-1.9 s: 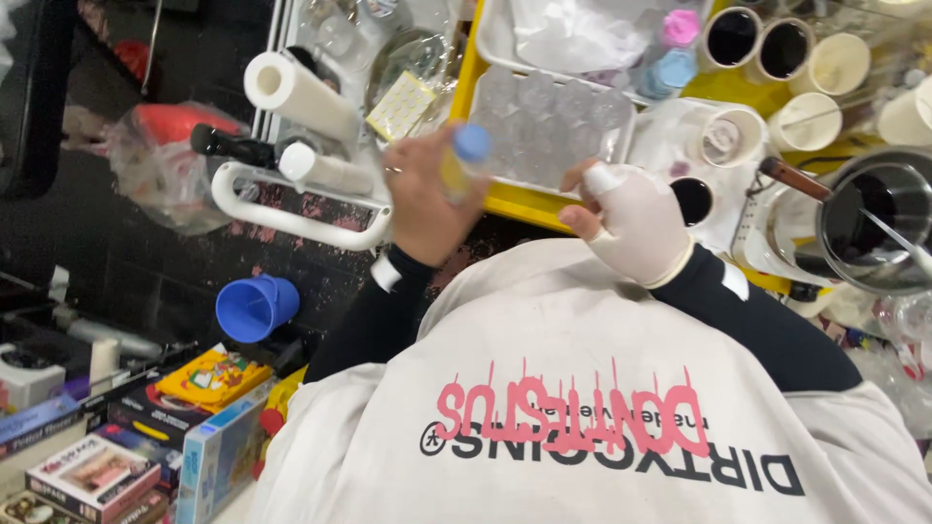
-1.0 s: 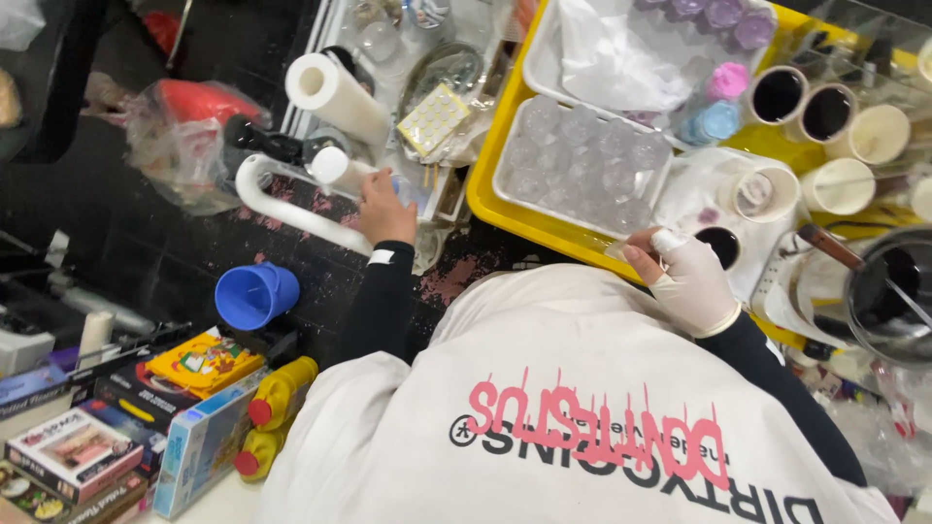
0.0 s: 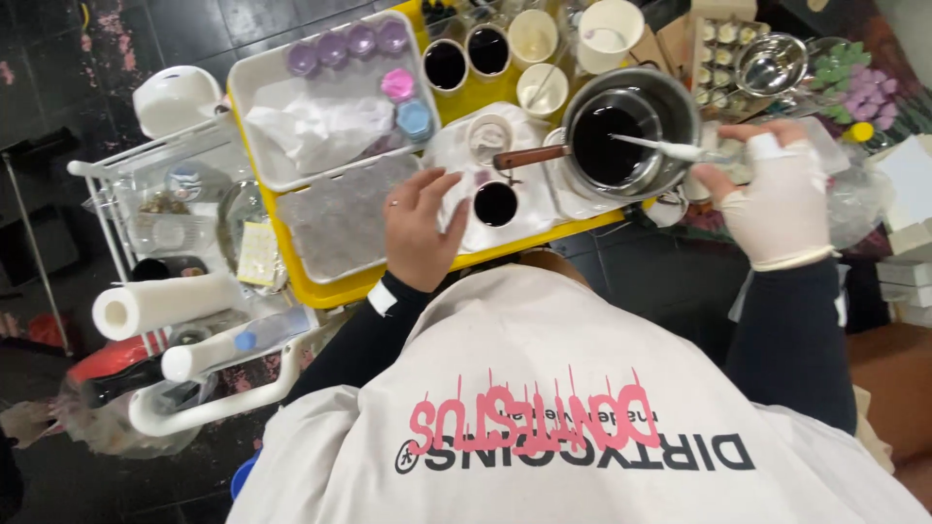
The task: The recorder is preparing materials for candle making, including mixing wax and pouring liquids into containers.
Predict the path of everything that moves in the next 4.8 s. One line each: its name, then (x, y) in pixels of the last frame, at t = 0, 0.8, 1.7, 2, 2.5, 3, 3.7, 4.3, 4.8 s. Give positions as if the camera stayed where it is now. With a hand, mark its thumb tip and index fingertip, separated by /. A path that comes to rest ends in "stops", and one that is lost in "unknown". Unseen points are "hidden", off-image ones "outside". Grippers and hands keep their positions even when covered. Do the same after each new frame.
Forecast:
white probe thermometer: (671, 148) (657, 174) (658, 173) (685, 172) (668, 172) (650, 165) (614, 188) (608, 163) (616, 164)
left hand: (465, 204)/(455, 176) (509, 163)/(532, 147) (546, 143)/(558, 123) (534, 141)/(542, 121) (528, 140)/(536, 107) (527, 144)/(536, 120) (518, 150)/(526, 131) stops
right hand: (693, 173)/(727, 139) (677, 192)/(687, 176) (680, 187)/(665, 175) (695, 186)/(689, 174) (675, 191)/(672, 189) (649, 191)/(653, 186) (616, 205)/(629, 204) (609, 180)/(620, 180) (619, 179)/(630, 177)

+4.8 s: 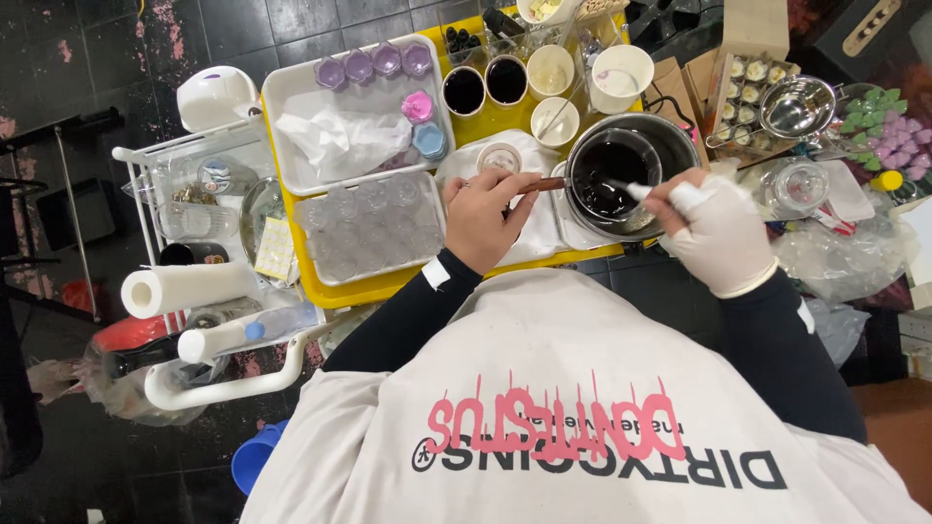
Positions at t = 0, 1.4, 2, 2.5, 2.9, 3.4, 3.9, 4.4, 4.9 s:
white probe thermometer: (638, 191) (662, 209) (643, 202) (662, 205) (671, 193) (674, 195) (681, 184) stops
left hand: (531, 197)/(536, 180) (531, 200)/(538, 179) (534, 198)/(537, 173) (533, 199)/(540, 173) (532, 197)/(538, 174) (498, 197)/(486, 157) (501, 236)/(481, 197) (522, 192)/(512, 124) (510, 185)/(511, 121)
right hand: (645, 205)/(655, 199) (655, 213)/(669, 200) (656, 204)/(657, 201) (667, 205)/(668, 208) (681, 192)/(687, 199) (685, 190)/(690, 197) (703, 179)/(703, 183) (721, 177)/(728, 179) (718, 183)/(725, 182)

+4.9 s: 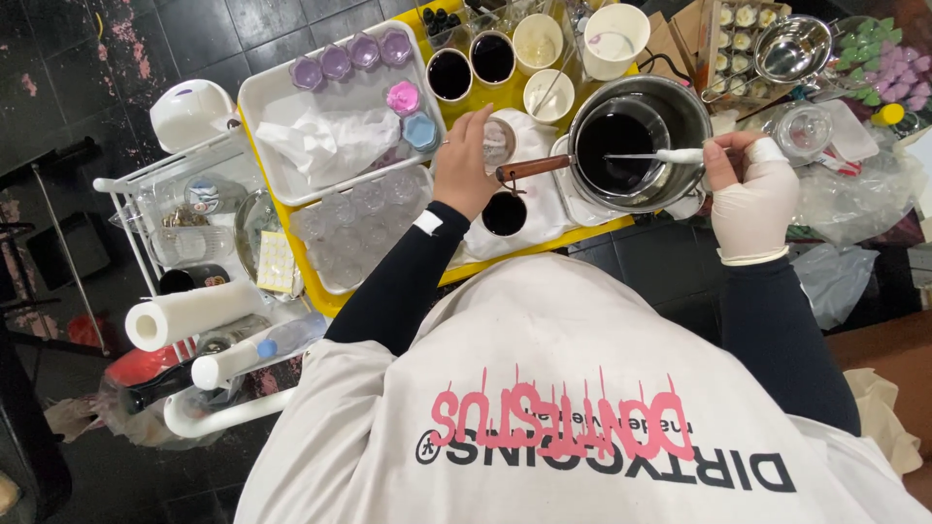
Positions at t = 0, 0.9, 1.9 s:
white paper cup with wax residue: (495, 141) (433, 193) (406, 263)
left hand: (496, 173)/(489, 108) (466, 199)/(418, 150) (462, 248)/(416, 203)
right hand: (709, 146)/(716, 144) (562, 279)/(572, 265) (523, 236)/(518, 179)

